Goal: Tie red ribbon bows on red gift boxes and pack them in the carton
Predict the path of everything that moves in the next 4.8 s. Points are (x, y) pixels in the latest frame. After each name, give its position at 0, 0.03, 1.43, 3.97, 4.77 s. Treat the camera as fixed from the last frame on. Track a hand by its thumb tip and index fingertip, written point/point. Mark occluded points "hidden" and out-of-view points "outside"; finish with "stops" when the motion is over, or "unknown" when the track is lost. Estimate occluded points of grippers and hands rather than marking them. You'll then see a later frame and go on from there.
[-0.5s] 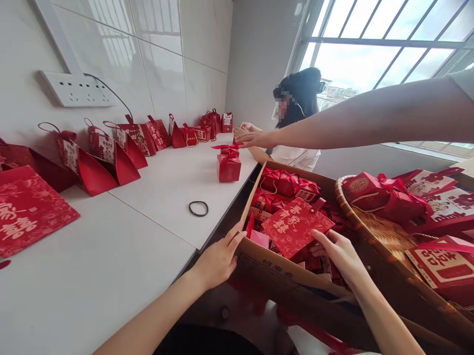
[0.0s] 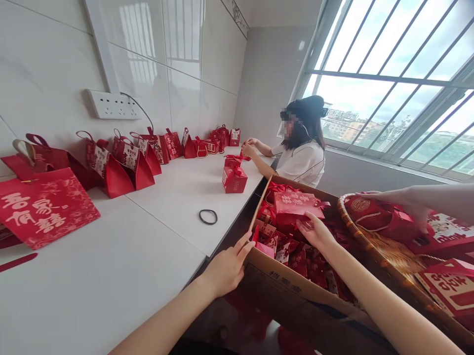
left hand: (239, 267)/(256, 244) (240, 267)/(256, 243) (240, 264)/(255, 242) (175, 278)/(186, 261) (13, 313)/(31, 314)
right hand: (302, 211)/(308, 216) (301, 211)/(308, 217) (337, 250)/(339, 250) (199, 256)/(215, 255) (159, 171)/(164, 170)

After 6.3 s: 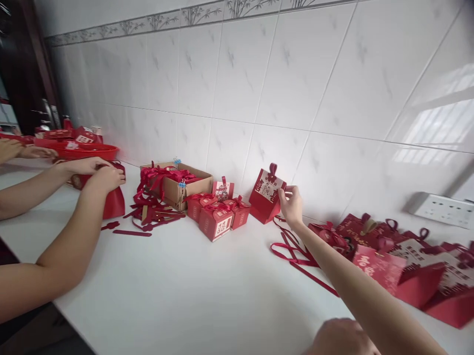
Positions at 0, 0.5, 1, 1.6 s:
triangular red gift box with couple picture, window and red loop: (267, 196) (395, 346) (385, 336) (370, 316)

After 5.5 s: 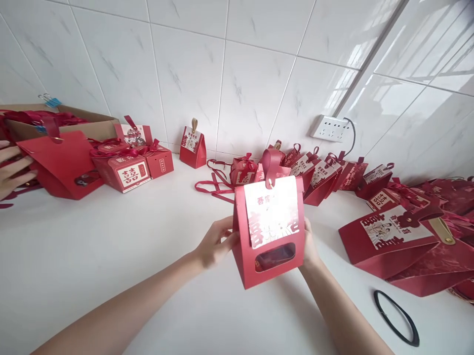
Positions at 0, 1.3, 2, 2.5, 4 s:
triangular red gift box with couple picture, window and red loop: (270, 229) (251, 251) (250, 258) stops
left hand: (247, 232)/(253, 238) (254, 227)/(254, 206) (260, 232)/(256, 241) (261, 231)/(255, 242) (262, 228)/(259, 238)
right hand: (287, 214)/(279, 223) (267, 231)/(275, 223) (273, 232)/(262, 226) (276, 231)/(265, 227) (273, 226)/(276, 214)

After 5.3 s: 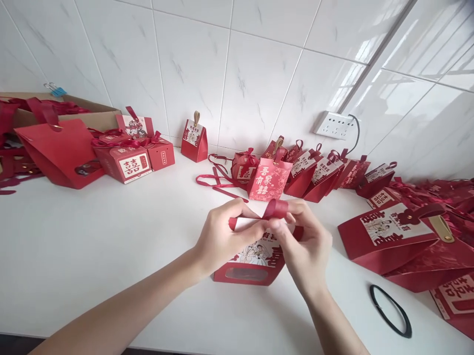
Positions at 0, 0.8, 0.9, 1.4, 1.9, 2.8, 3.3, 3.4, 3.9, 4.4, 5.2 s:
triangular red gift box with couple picture, window and red loop: (250, 253) (253, 255) (253, 255) (254, 254) (252, 255) (253, 256) (254, 254) (255, 252) (253, 259) (252, 258) (255, 262)
left hand: (268, 222)/(258, 228) (264, 222)/(256, 227) (264, 222)/(258, 226) (263, 217)/(261, 225) (261, 219)/(263, 227) (261, 226)/(263, 224) (260, 223)/(260, 220) (260, 222)/(258, 216) (262, 229)/(261, 227) (263, 228)/(253, 231) (260, 227)/(246, 231)

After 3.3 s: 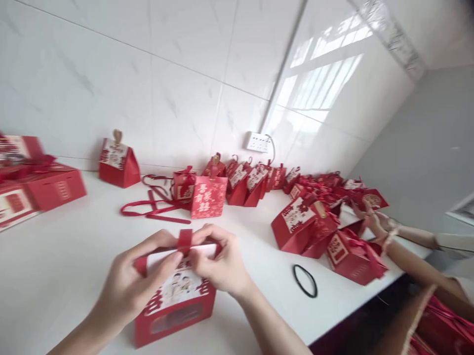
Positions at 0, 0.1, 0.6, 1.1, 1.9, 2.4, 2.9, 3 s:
triangular red gift box with couple picture, window and red loop: (175, 293) (176, 290) (178, 297) (175, 297) (174, 303) (177, 318) outside hidden
left hand: (182, 255)/(183, 251) (183, 253)/(183, 247) (185, 260)/(187, 258) (187, 258)/(177, 265) (183, 259)/(169, 268) (177, 253)/(175, 258) (154, 311)/(189, 279) (120, 332)/(193, 282)
right hand: (191, 256)/(189, 248) (191, 254)/(189, 245) (195, 253)/(194, 250) (192, 245)/(192, 253) (178, 245)/(184, 245) (172, 248)/(178, 242) (195, 269)/(195, 276) unknown

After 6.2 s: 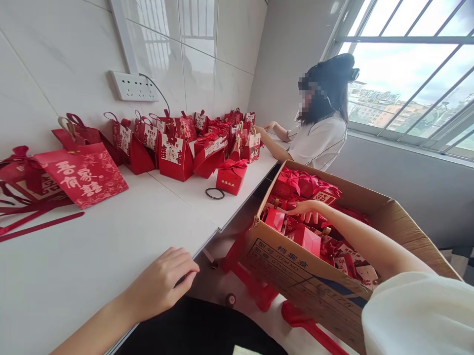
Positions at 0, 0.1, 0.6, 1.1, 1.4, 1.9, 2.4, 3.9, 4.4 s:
left hand: (191, 270)/(197, 279) (191, 270)/(197, 279) (191, 270)/(195, 280) (193, 272)/(199, 274) (80, 266)/(96, 260) (92, 259)/(99, 256) (106, 256)/(103, 263) (117, 249)/(117, 255) (95, 253)/(104, 247)
right hand: (285, 217)/(295, 217) (288, 221)/(300, 220) (289, 228)/(298, 226) (257, 201)/(257, 199) (119, 225)/(121, 218) outside unknown

